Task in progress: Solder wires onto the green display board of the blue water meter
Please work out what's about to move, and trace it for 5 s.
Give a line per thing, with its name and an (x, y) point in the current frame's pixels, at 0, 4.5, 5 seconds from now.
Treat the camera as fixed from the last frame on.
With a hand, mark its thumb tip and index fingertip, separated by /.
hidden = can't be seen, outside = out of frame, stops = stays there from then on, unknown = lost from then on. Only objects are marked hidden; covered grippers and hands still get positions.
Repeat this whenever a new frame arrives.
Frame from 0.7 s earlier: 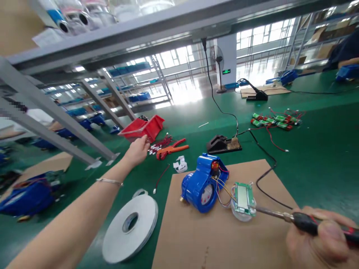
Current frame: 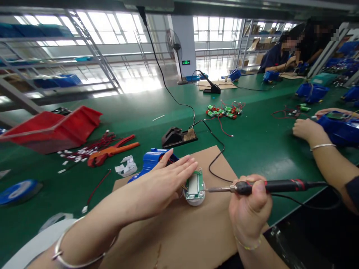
black and red soldering iron: (259, 187) (227, 183) (236, 180)
right hand: (260, 183)/(250, 184) (232, 176)/(222, 178) unknown

